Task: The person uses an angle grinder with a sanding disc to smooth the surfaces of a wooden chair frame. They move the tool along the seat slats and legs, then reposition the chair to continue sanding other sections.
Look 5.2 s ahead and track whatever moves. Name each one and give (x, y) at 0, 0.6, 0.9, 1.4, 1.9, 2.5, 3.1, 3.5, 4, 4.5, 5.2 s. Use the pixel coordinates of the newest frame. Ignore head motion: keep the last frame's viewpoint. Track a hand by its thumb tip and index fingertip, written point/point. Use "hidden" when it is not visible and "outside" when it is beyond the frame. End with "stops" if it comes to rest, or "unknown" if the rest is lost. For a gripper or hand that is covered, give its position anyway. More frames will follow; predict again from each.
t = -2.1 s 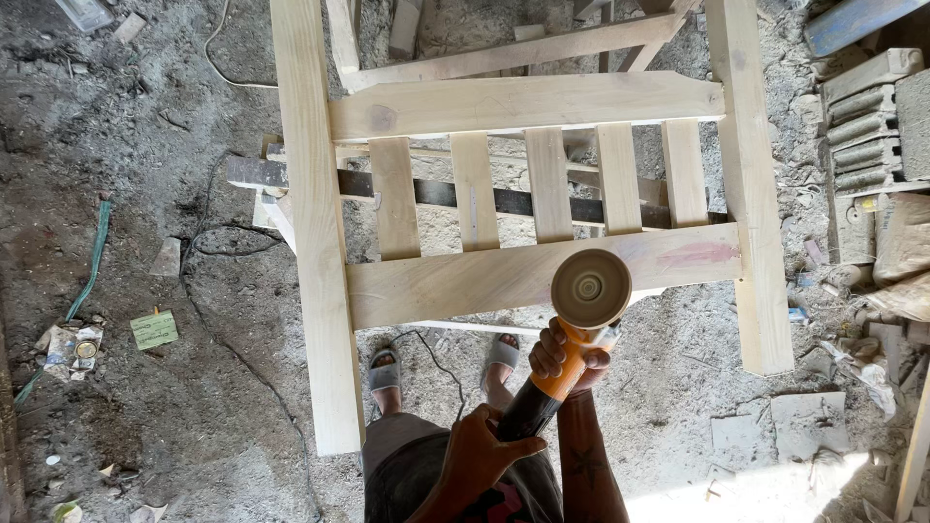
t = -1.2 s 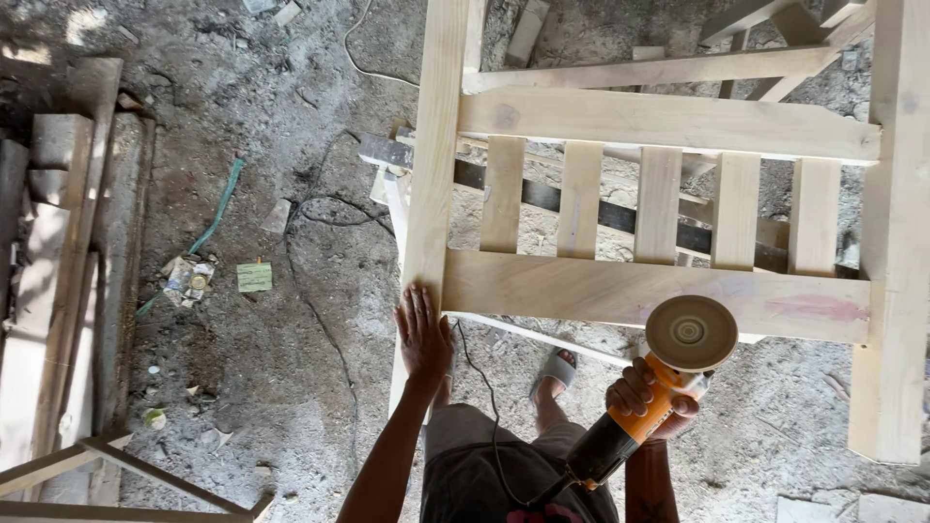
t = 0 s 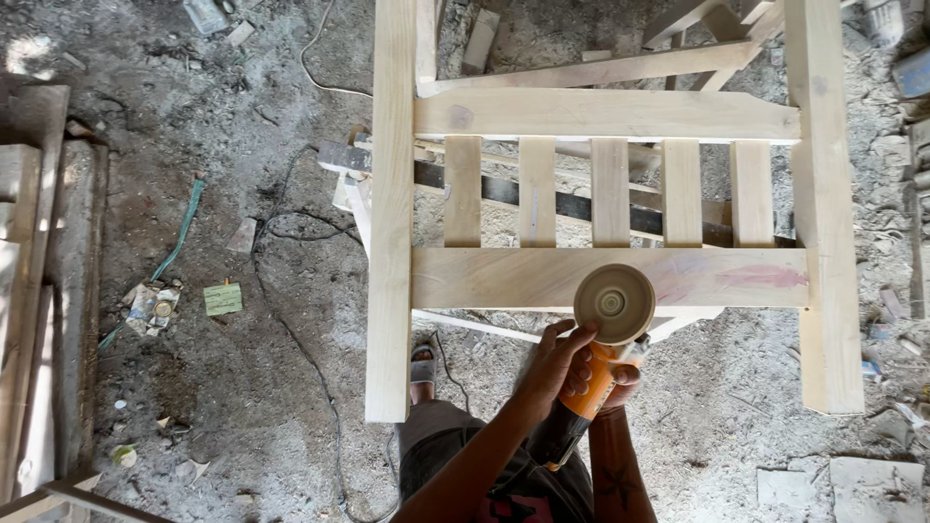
orange and black angle grinder with sanding disc: (593, 372) (614, 391) (644, 413) (658, 421) (652, 418) (658, 406) (638, 387) (641, 389) (642, 388) (631, 382) (613, 350)
left hand: (591, 325)/(578, 326) (611, 340)/(593, 342) (660, 370)/(624, 365) (690, 387)/(639, 369) (688, 387)/(631, 363) (695, 402)/(633, 350) (691, 388)/(627, 325) (691, 391)/(637, 334) (641, 452)/(611, 364) (556, 450)/(555, 450) (571, 421)/(559, 406)
right hand: (623, 372)/(588, 351) (647, 393)/(611, 371) (677, 421)/(641, 396) (688, 428)/(650, 388) (677, 425)/(639, 389) (657, 402)/(621, 371) (640, 392)/(608, 366) (643, 393)/(611, 367) (662, 397)/(632, 370) (661, 375)/(638, 348) (603, 339)/(599, 335)

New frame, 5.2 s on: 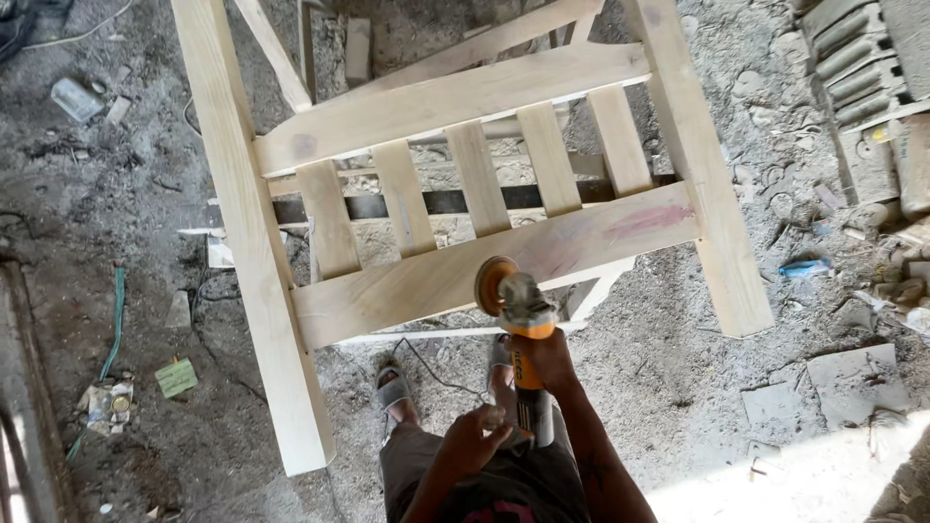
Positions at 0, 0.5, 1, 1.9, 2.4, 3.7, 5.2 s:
orange and black angle grinder with sanding disc: (527, 346) (477, 303) (603, 281) (552, 276) (655, 270) (621, 261) (551, 305)
left hand: (510, 426)/(501, 413) (476, 300)/(470, 311) (608, 264)/(590, 280) (559, 269)/(535, 288) (675, 244)/(645, 260) (634, 254)/(607, 273) (554, 302)/(546, 317)
right hand: (512, 338)/(514, 333) (468, 316)/(492, 314) (588, 286)/(603, 290) (537, 284)/(555, 290) (644, 274)/(660, 285) (609, 266)/(621, 278) (541, 314)/(559, 316)

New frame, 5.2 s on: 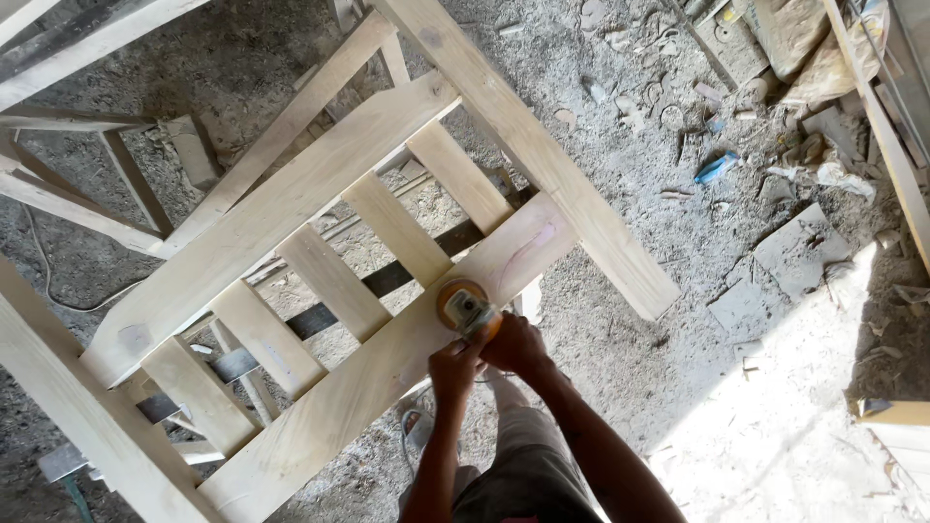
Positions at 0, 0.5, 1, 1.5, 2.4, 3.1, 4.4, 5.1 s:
orange and black angle grinder with sanding disc: (484, 328) (488, 327) (569, 274) (454, 363) (562, 298) (425, 368) (453, 350) (562, 278)
left hand: (482, 330)/(483, 343) (485, 330)/(486, 343) (570, 263)/(553, 282) (451, 374)/(449, 388) (563, 294)/(550, 309) (427, 378)/(418, 382) (455, 354)/(446, 372) (577, 269)/(554, 284)
right hand: (477, 343)/(498, 332) (477, 342)/(499, 325) (555, 279)/(578, 281) (445, 379)/(469, 364) (557, 303)/(576, 299) (430, 390)/(448, 381) (449, 372)/(469, 360) (561, 294)/(572, 291)

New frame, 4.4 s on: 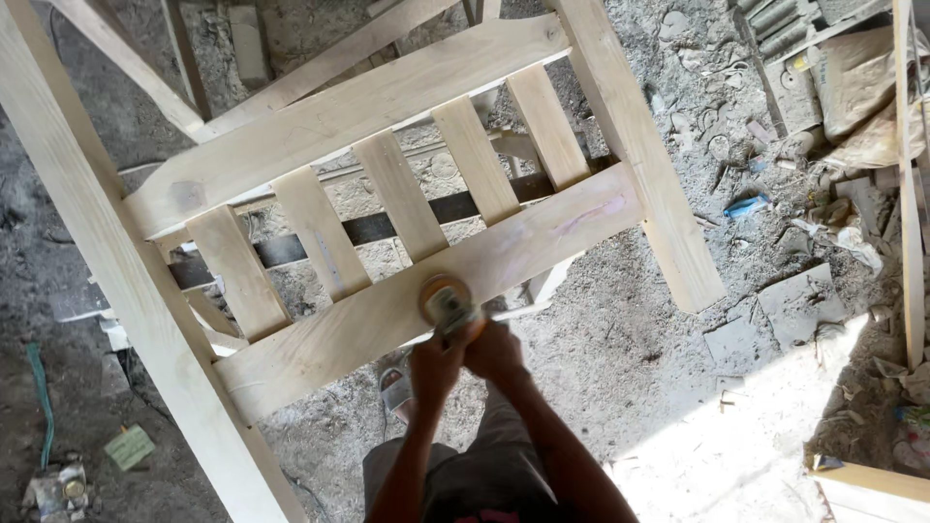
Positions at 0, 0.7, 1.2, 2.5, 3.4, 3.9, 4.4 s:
orange and black angle grinder with sanding disc: (465, 325) (586, 281) (595, 261) (557, 290) (537, 285) (623, 273) (535, 284)
left hand: (470, 328)/(454, 344) (606, 274)/(577, 285) (614, 251)/(580, 262) (573, 290)/(547, 295) (550, 281)/(528, 299) (643, 255)/(610, 269) (543, 275)/(523, 291)
right hand: (455, 346)/(475, 340) (580, 297)/(590, 297) (588, 272)/(598, 273) (546, 308)/(566, 303) (528, 302)/(551, 294) (605, 285)/(623, 285) (525, 297)/(545, 292)

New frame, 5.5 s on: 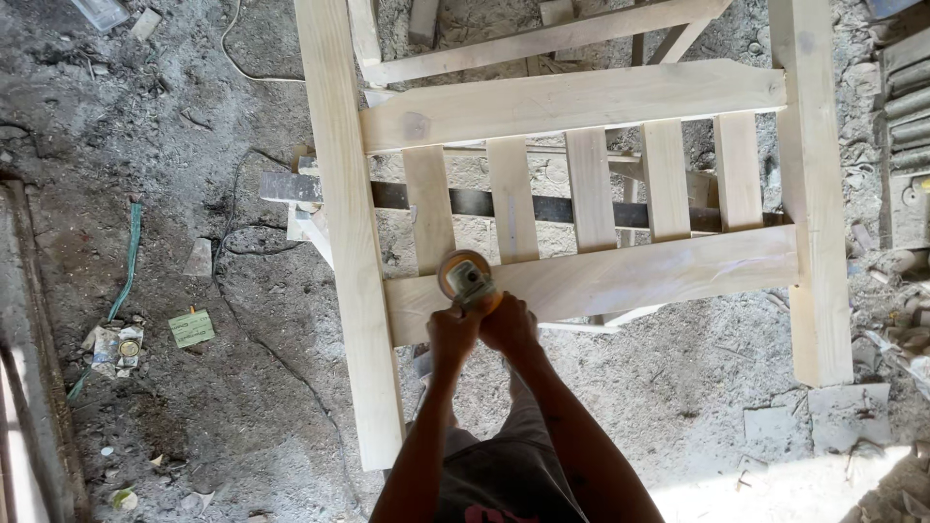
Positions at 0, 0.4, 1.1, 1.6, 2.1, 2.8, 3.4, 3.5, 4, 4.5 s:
orange and black angle grinder with sanding disc: (481, 299) (609, 299) (492, 310) (460, 321) (459, 326) (464, 347) (478, 335) (453, 338) (484, 337) (467, 331)
left hand: (487, 303)/(469, 322) (623, 289)/(598, 302) (494, 303)/(476, 309) (460, 316)/(441, 325) (463, 325)/(445, 338) (467, 355)/(451, 357) (484, 342)/(464, 350) (460, 340)/(439, 350) (493, 343)/(473, 350) (474, 335)/(455, 342)
right hand: (468, 312)/(495, 314) (593, 305)/(608, 305) (477, 319)/(493, 314) (447, 329)/(466, 331) (450, 338)/(468, 338) (458, 362)/(475, 360) (469, 355)/(484, 358) (446, 350)/(461, 347) (476, 352)/(495, 349) (453, 342)/(471, 343)

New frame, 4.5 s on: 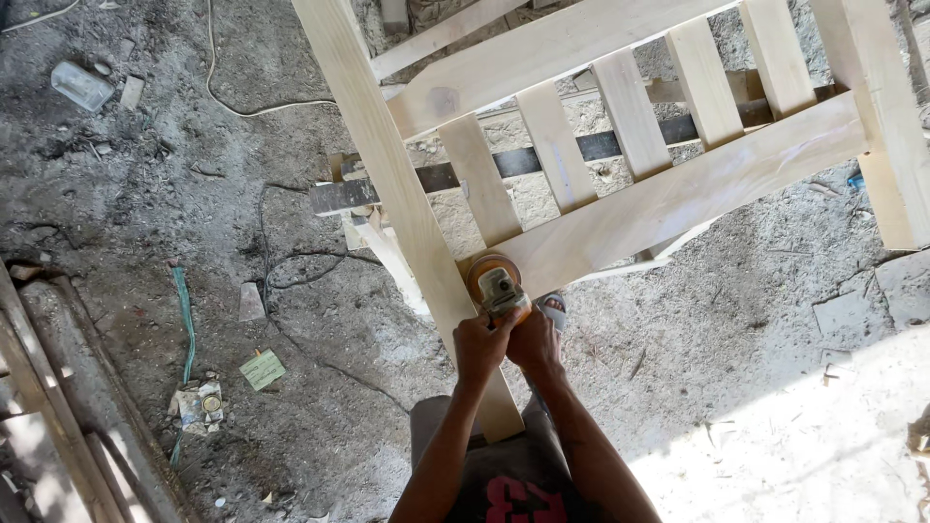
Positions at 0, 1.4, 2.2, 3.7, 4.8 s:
orange and black angle grinder with sanding disc: (510, 308) (616, 270) (538, 281) (762, 228) (687, 221)
left hand: (520, 308)/(502, 321) (641, 264)/(614, 281) (554, 279)/(533, 296) (815, 201)/(765, 221) (718, 200)/(682, 217)
right hand: (498, 322)/(515, 318) (604, 288)/(620, 288) (528, 297)/(540, 292) (735, 241)/(747, 243) (676, 236)/(687, 235)

